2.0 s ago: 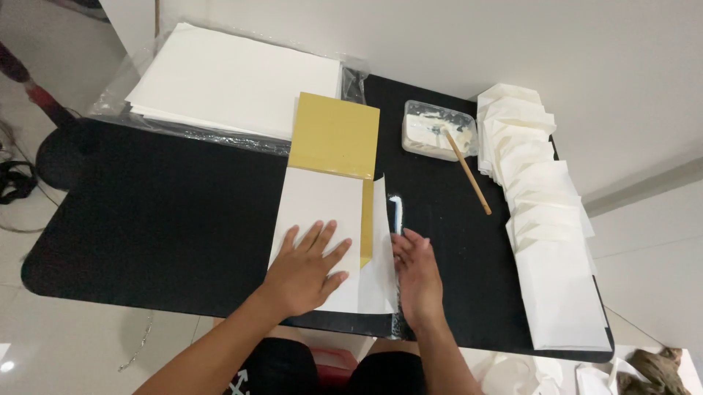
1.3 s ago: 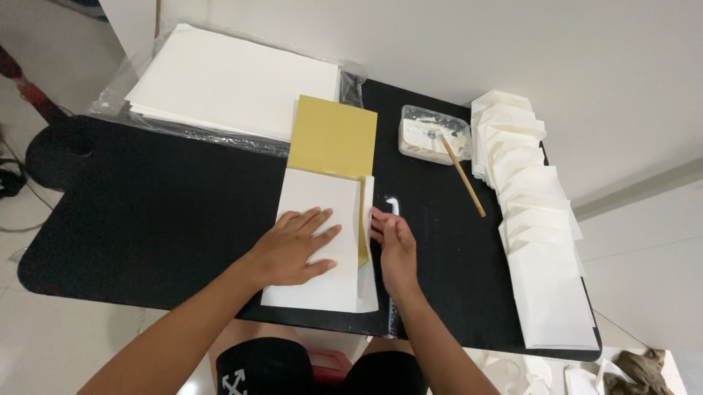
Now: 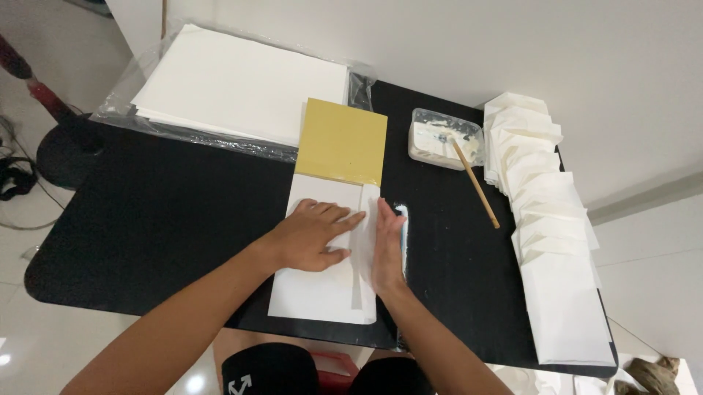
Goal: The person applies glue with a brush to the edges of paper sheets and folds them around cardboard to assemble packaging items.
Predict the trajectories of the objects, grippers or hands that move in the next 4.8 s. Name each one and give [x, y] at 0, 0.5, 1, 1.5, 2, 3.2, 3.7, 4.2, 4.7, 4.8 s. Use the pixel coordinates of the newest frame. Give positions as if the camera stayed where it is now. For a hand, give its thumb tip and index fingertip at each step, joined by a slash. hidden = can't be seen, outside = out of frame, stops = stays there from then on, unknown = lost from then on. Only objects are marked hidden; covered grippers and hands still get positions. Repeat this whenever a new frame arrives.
left hand: [352, 253]/[360, 218] [367, 197]/[355, 162] [362, 234]/[363, 209] [364, 229]/[358, 207] [385, 252]/[353, 230] [357, 371]/[353, 316] [359, 379]/[359, 317] [360, 372]/[356, 309] [321, 347]/[323, 296] [311, 340]/[305, 282]
right hand: [411, 221]/[381, 200] [405, 223]/[389, 201] [390, 243]/[377, 222] [348, 325]/[377, 295] [358, 315]/[367, 307] [365, 242]/[351, 218] [361, 232]/[354, 206] [358, 228]/[357, 196] [351, 258]/[360, 210] [349, 271]/[360, 221]

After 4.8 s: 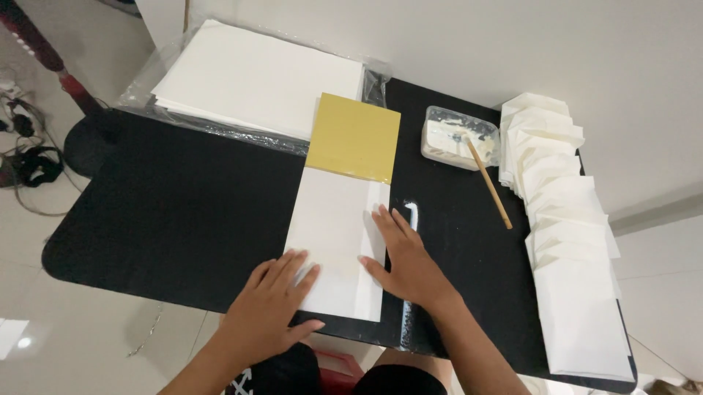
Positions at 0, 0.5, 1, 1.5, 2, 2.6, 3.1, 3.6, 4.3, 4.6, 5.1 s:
white paper sheet folded into a bag: [337, 244] [335, 248] [328, 246] [327, 249] [327, 263] [326, 257] [326, 258] [331, 256] [339, 257] [333, 263] [325, 260]
yellow cardboard template: [348, 172] [348, 172] [338, 176] [330, 178] [327, 192] [329, 189] stops
left hand: [322, 324]/[318, 268] [322, 321]/[316, 267] [302, 310]/[309, 261] [320, 319]/[310, 270] [302, 282]/[315, 249] [310, 272]/[316, 267] [313, 289]/[323, 255] [330, 310]/[328, 253] [344, 332]/[343, 267] [340, 331]/[343, 283] [334, 331]/[338, 277]
right hand: [362, 259]/[374, 211] [341, 324]/[351, 260] [358, 314]/[351, 267] [364, 305]/[357, 267] [343, 285]/[364, 256] [348, 286]/[345, 254] [344, 280]/[339, 251] [339, 288]/[336, 246] [342, 279]/[342, 236] [446, 232]/[459, 216] [338, 308]/[341, 267]

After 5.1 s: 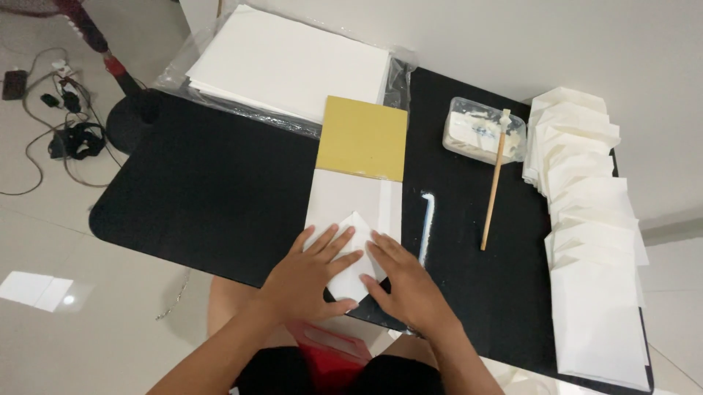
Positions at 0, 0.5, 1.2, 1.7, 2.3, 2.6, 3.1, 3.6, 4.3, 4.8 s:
white paper sheet folded into a bag: [351, 235] [348, 244] [358, 247] [361, 238] [368, 242] [367, 244] [365, 241] stops
yellow cardboard template: [359, 172] [356, 182] [363, 183] [369, 182] [377, 182] [376, 186] [375, 188] stops
left hand: [357, 301]/[363, 252] [343, 315]/[350, 252] [338, 308]/[347, 297] [344, 281]/[353, 260] [332, 298]/[351, 284] [338, 298]/[353, 286] [353, 273]/[348, 246] [356, 268]/[341, 236] [357, 258]/[354, 249] [362, 250]/[360, 234]
right hand: [362, 280]/[366, 243] [334, 311]/[361, 243] [365, 312]/[355, 300] [370, 290]/[369, 273] [383, 306]/[374, 287] [381, 308]/[374, 293] [367, 280]/[382, 264] [370, 265]/[382, 252] [369, 259]/[373, 256] [372, 253]/[369, 244]

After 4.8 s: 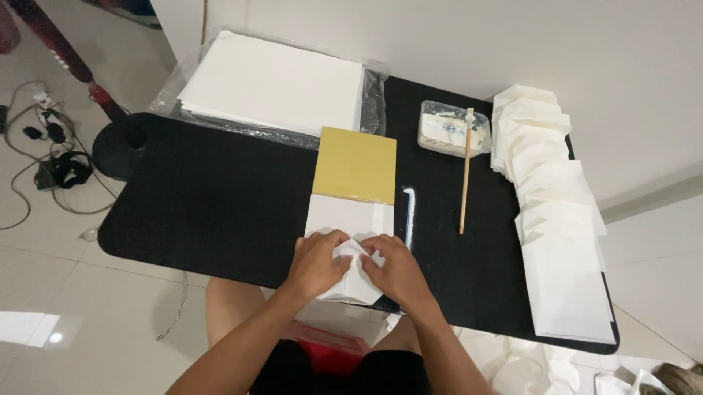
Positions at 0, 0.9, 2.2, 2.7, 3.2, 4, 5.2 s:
white paper sheet folded into a bag: [349, 250] [349, 255] [347, 270] [347, 267] [347, 264] [355, 257] [353, 256]
wooden glue brush: [466, 172] [466, 172] [466, 183] [494, 158] [485, 147] [512, 230] [443, 247]
left hand: [350, 257]/[348, 243] [346, 327]/[353, 288] [335, 299]/[345, 282] [334, 285]/[346, 271] [336, 280]/[344, 265] [340, 260]/[336, 257] [334, 259]/[336, 258]
right hand: [361, 260]/[357, 252] [385, 306]/[354, 283] [464, 196]/[463, 171] [481, 156]/[484, 146] [470, 145]/[473, 143] [472, 227]/[488, 216] [396, 250]/[401, 250]

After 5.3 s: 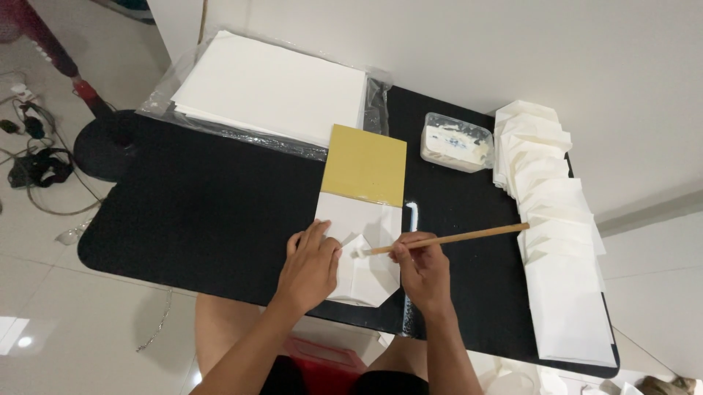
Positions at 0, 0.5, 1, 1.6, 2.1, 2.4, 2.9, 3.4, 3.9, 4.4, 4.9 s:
wooden glue brush: [444, 240] [465, 244] [444, 248] [451, 249] [460, 247] [462, 262] [456, 268] [453, 264] [460, 266] [475, 289] [429, 267]
left hand: [337, 253]/[338, 253] [335, 254]/[336, 254] [336, 253]/[337, 254] [338, 253]/[338, 253] [337, 254]/[337, 254] [337, 254]/[337, 254] [338, 252]/[338, 253] [337, 252]/[338, 253] [337, 252]/[339, 253] [345, 269]/[335, 260] [347, 276]/[332, 266]
right hand: [397, 244]/[402, 245] [414, 240]/[418, 238] [398, 240]/[404, 240] [405, 238]/[408, 238] [415, 249]/[422, 244] [418, 260]/[426, 257] [409, 264]/[415, 255] [411, 260]/[418, 251] [413, 257]/[421, 247] [417, 274]/[424, 260] [383, 263]/[387, 253]

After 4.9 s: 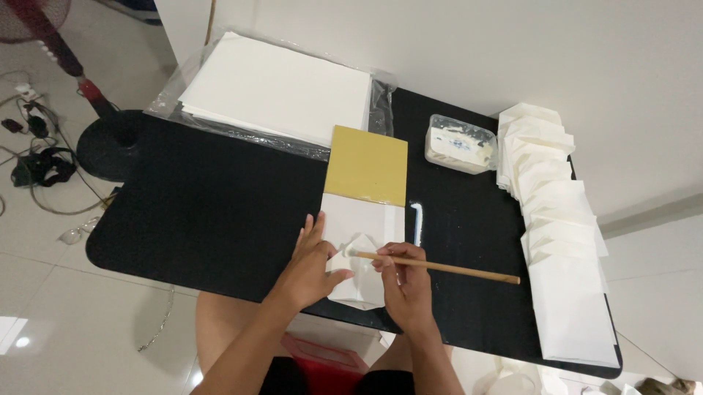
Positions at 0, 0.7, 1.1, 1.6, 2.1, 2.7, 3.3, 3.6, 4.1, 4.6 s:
white paper sheet folded into a bag: [360, 251] [356, 246] [357, 247] [357, 245] [357, 245] [356, 244] [353, 246] [352, 247] [351, 238] [355, 238]
yellow cardboard template: [365, 197] [350, 190] stops
wooden glue brush: [432, 266] [448, 280] [456, 272] [439, 282] [443, 287] [447, 288] [458, 306] [432, 299] [492, 265] [482, 227]
left hand: [349, 275]/[334, 264] [345, 271]/[330, 267] [345, 273]/[330, 268] [345, 268]/[337, 258] [345, 269]/[335, 258] [343, 268]/[333, 258] [339, 270]/[332, 256] [339, 270]/[334, 245] [335, 262]/[335, 238] [339, 272]/[360, 259]
right hand: [386, 262]/[390, 251] [396, 265]/[400, 252] [403, 263]/[409, 254] [388, 267]/[391, 258] [390, 269]/[398, 258] [397, 269]/[403, 261] [411, 279]/[419, 271] [386, 273]/[386, 266] [436, 258]/[439, 239] [429, 235]/[430, 218]

